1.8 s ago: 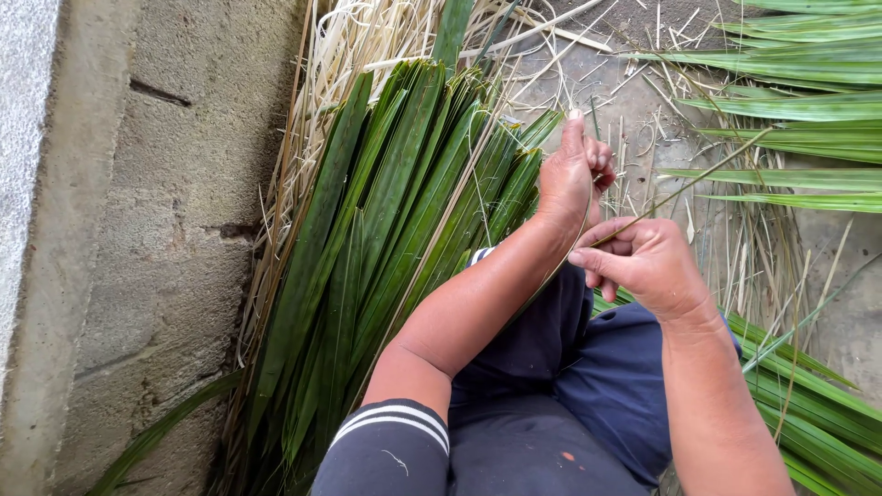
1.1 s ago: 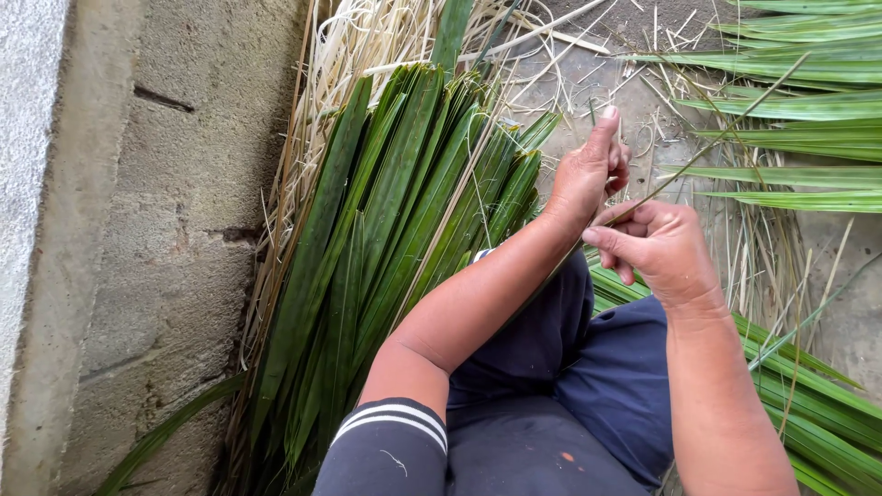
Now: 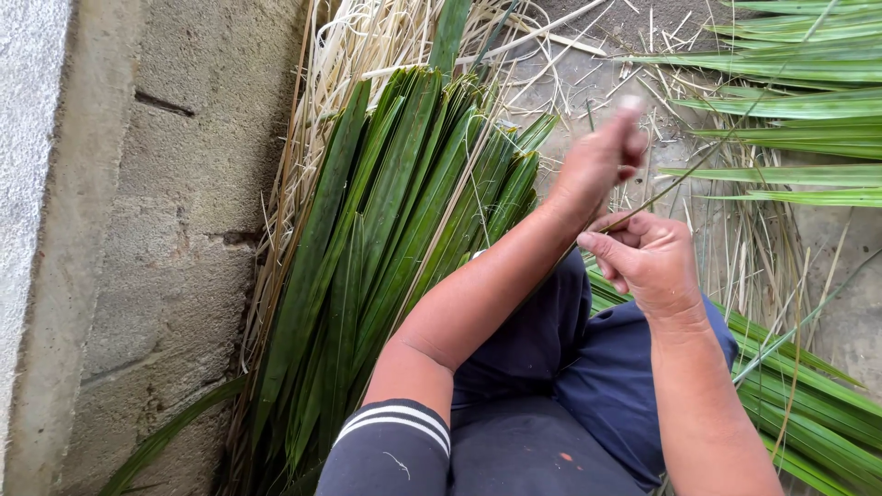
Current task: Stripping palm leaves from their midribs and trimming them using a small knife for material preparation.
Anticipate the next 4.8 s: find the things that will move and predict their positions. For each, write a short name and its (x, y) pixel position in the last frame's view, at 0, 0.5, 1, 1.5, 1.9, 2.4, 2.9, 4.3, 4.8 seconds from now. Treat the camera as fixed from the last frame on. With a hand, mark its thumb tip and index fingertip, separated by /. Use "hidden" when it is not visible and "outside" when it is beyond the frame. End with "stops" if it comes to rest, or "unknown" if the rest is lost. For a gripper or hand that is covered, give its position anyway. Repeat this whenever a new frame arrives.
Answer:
long thin split palm strip: (590, 237) (616, 215) (583, 241) (608, 218) (615, 213) (589, 231) (604, 210) (585, 237) (616, 210)
left hand: (632, 110)/(634, 159) (619, 123)/(619, 165) (629, 109)/(633, 151) (601, 111)/(606, 153) (651, 122)/(646, 169) (585, 110)/(592, 140) (624, 127)/(625, 166) (586, 108)/(592, 144) (619, 119)/(621, 164)
right hand: (591, 242)/(595, 236) (617, 224)/(623, 217) (582, 243)/(591, 235) (602, 219)/(610, 214) (609, 222)/(618, 213) (586, 233)/(595, 228) (598, 213)/(610, 207) (581, 240)/(592, 233) (611, 211)/(619, 204)

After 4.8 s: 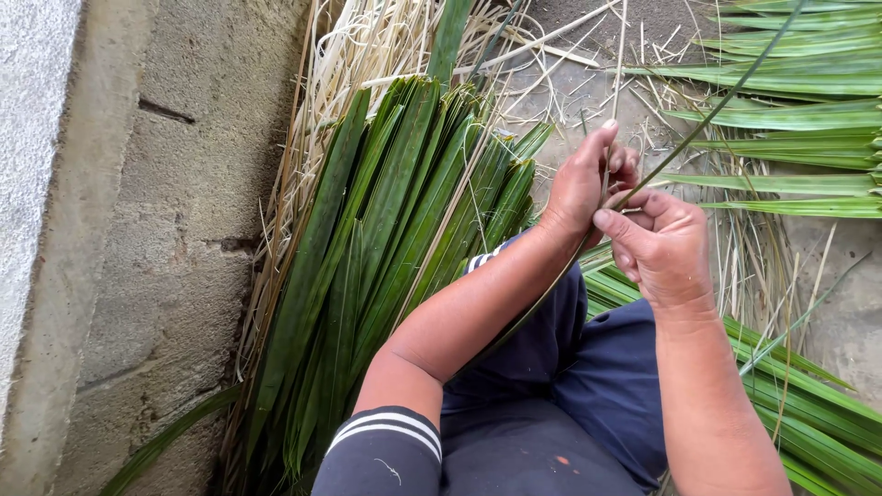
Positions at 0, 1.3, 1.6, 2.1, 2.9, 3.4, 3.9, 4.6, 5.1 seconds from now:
long thin split palm strip: (606, 211) (566, 245) (589, 224) (579, 227) (586, 217) (556, 236) (544, 241) stops
left hand: (608, 121)/(611, 165) (572, 115)/(576, 152) (627, 137)/(618, 181) (570, 135)/(577, 172) (607, 141)/(606, 184) (549, 134)/(562, 171) (550, 137)/(556, 174) (565, 148)/(565, 181) (565, 143)/(563, 181)
right hand: (601, 212)/(609, 205) (564, 248)/(571, 240) (583, 230)/(592, 221) (574, 229)/(583, 223) (581, 223)/(590, 215) (554, 241)/(562, 234) (547, 249)/(555, 239) (542, 255)/(552, 247) (540, 253)/(551, 246)

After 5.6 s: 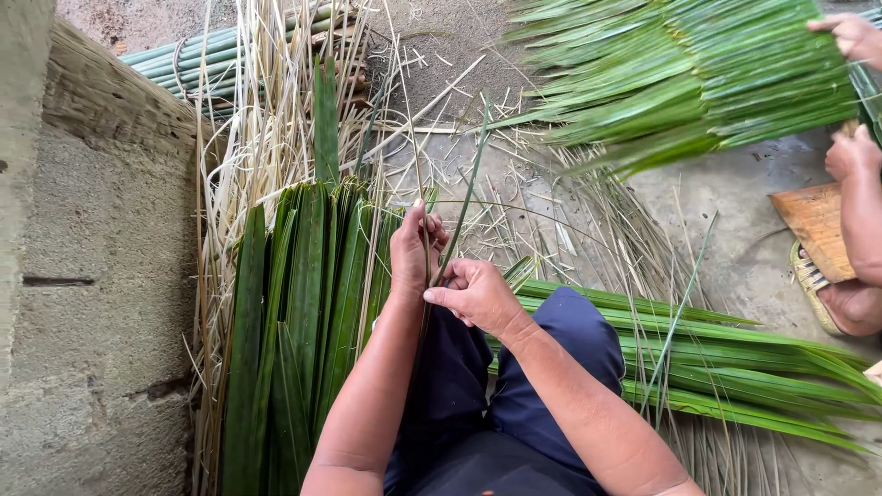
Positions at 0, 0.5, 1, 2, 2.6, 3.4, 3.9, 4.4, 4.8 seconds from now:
left hand: (416, 199)/(427, 230) (414, 198)/(425, 229) (387, 204)/(405, 228) (400, 217)/(408, 235) (417, 214)/(424, 237) (429, 211)/(440, 242) (403, 212)/(410, 233) (414, 217)/(429, 247) (397, 216)/(412, 240)

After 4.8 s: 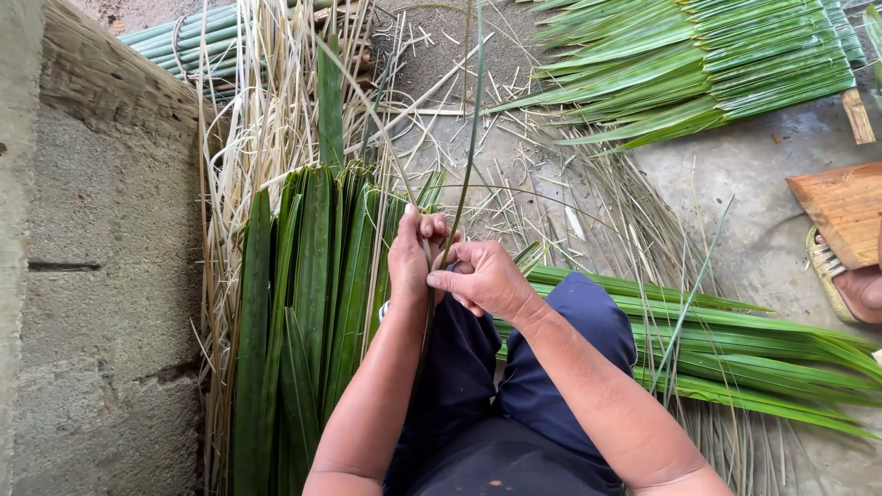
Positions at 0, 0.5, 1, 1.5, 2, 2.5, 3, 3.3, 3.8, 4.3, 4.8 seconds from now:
long thin split palm strip: (436, 270) (425, 289) (430, 267) (418, 283) (433, 252) (423, 294) (428, 254) (429, 261) (423, 271) (417, 258) (417, 277)
left hand: (406, 205)/(422, 230) (392, 200)/(420, 225) (400, 204)/(419, 228) (384, 196)/(408, 223) (406, 205)/(429, 229) (374, 200)/(401, 221) (413, 208)/(435, 238) (404, 201)/(427, 228) (402, 202)/(431, 227) (399, 207)/(413, 226) (377, 204)/(393, 221)
right hand: (435, 279)/(437, 270) (424, 297)/(425, 286) (428, 278)/(431, 270) (415, 289)/(417, 278) (432, 259)/(437, 251) (419, 302)/(424, 291) (428, 260)/(432, 254) (427, 269)/(431, 259) (421, 277)/(426, 268) (415, 258)/(419, 254) (415, 285)/(417, 277)

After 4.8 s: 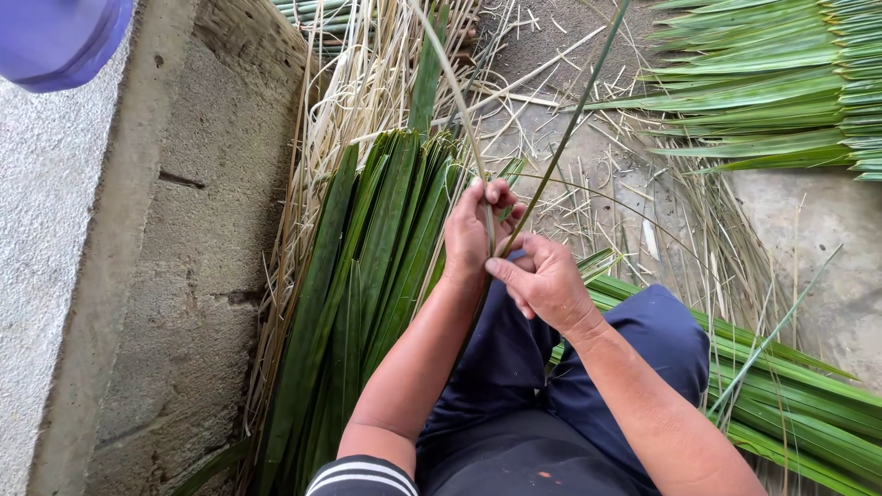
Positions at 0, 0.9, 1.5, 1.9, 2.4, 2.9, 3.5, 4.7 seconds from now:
long thin split palm strip: (495, 258) (479, 273) (482, 269) (474, 279) (497, 242) (481, 273) (494, 244) (446, 183)
left hand: (472, 178)/(483, 198) (458, 180)/(474, 209) (471, 191)/(487, 219) (454, 176)/(473, 198) (484, 189)/(499, 212) (457, 178)/(472, 199) (483, 198)/(495, 219) (441, 150)/(457, 148)
right hand: (493, 265)/(496, 258) (479, 281)/(482, 269) (480, 277)/(482, 268) (472, 288)/(474, 278) (497, 247)/(501, 239) (482, 279)/(484, 269) (495, 248)/(498, 240) (445, 197)/(446, 184)

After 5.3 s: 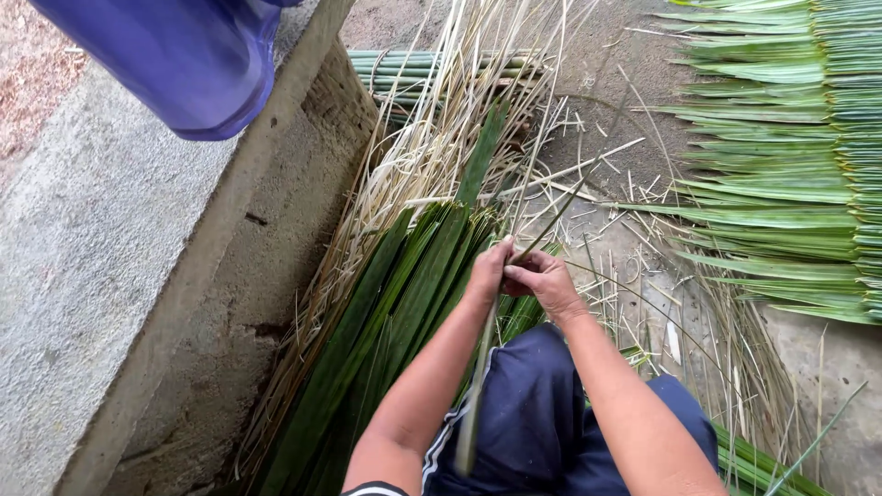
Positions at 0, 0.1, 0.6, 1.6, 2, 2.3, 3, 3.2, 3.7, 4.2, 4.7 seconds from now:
long thin split palm strip: (510, 262) (511, 265) (513, 276) (524, 262) (532, 271) (526, 287) (530, 279) (527, 284) (541, 269) (521, 288) (530, 282)
left hand: (512, 240)/(518, 258) (513, 245)/(521, 265) (519, 249)/(514, 277) (523, 230)/(531, 254) (520, 235)/(528, 256) (488, 225)/(515, 252) (523, 238)/(531, 256) (512, 228)/(521, 248) (544, 246)/(549, 262) (504, 237)/(517, 252) (528, 252)/(536, 270)
right hand: (506, 268)/(511, 260) (511, 273)/(517, 266) (509, 284)/(516, 279) (526, 266)/(530, 263) (537, 271)/(540, 271) (528, 291)/(533, 287) (531, 285)/(534, 280) (526, 291)/(529, 285) (538, 274)/(541, 269) (519, 296)/(523, 291) (526, 288)/(529, 282)

